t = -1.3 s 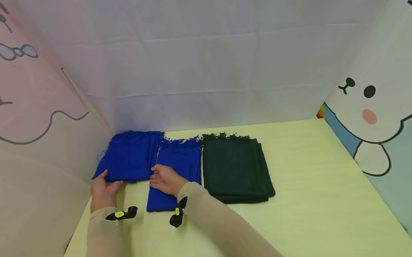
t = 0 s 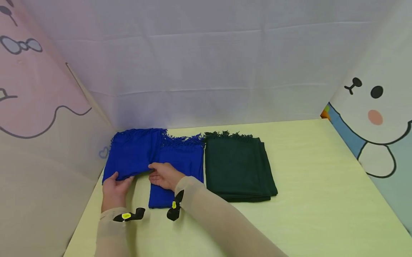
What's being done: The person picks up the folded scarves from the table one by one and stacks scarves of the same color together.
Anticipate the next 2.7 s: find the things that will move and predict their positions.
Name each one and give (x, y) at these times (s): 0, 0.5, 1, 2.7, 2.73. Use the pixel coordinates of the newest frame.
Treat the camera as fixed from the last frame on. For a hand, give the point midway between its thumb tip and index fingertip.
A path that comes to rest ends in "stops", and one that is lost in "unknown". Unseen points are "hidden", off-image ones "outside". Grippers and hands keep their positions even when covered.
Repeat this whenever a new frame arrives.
folded blue fringed scarf: (134, 153) (133, 157) (134, 159) (124, 169) (123, 169)
left hand: (116, 174) (114, 176) (118, 177) (99, 169) (99, 169)
right hand: (149, 168) (148, 168) (148, 167) (143, 160) (143, 160)

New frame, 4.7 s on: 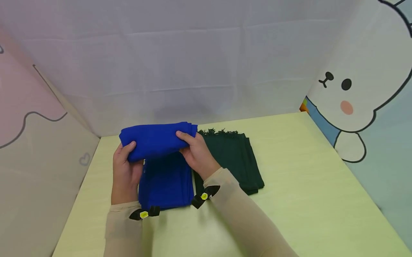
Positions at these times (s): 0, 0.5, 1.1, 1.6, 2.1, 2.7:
folded blue fringed scarf: (158, 141) (161, 128) (158, 150) (160, 163) (161, 169) hidden
left hand: (132, 136) (136, 127) (135, 150) (133, 165) (132, 176) unknown
right hand: (176, 129) (179, 119) (174, 141) (173, 159) (172, 173) unknown

